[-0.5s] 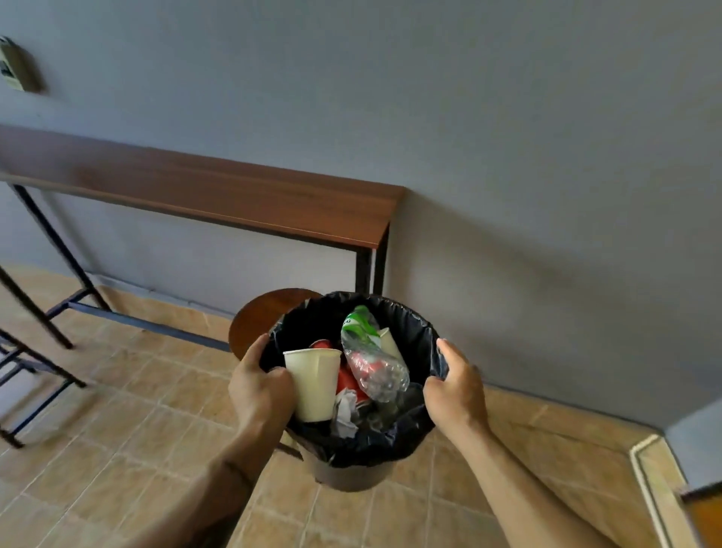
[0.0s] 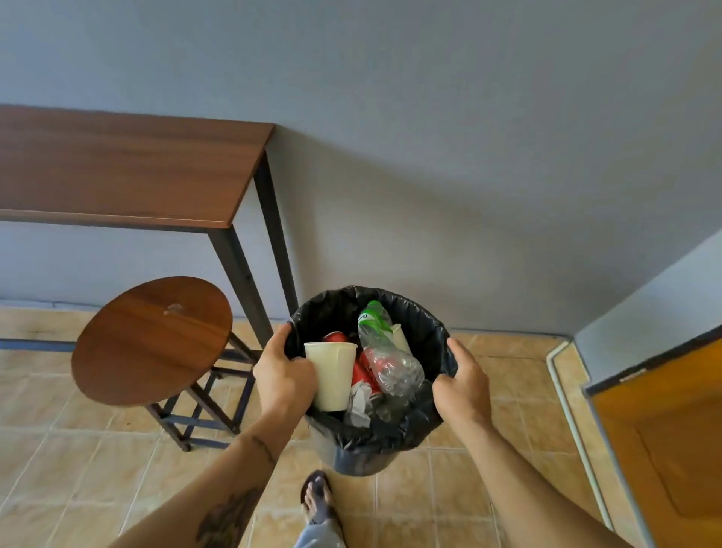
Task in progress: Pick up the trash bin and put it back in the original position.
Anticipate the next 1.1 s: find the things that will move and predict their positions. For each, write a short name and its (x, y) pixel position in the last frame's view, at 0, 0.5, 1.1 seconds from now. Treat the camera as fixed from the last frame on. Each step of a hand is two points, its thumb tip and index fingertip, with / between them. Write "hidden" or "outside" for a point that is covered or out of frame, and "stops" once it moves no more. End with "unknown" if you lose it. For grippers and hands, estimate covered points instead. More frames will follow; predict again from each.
round trash bin with black liner and rubbish: (369, 376) (370, 353) (354, 366)
left hand: (293, 364)/(282, 320) (326, 352)/(322, 332) (320, 375)/(314, 359)
right hand: (449, 380)/(451, 338) (413, 365)/(417, 337) (384, 376)/(381, 353)

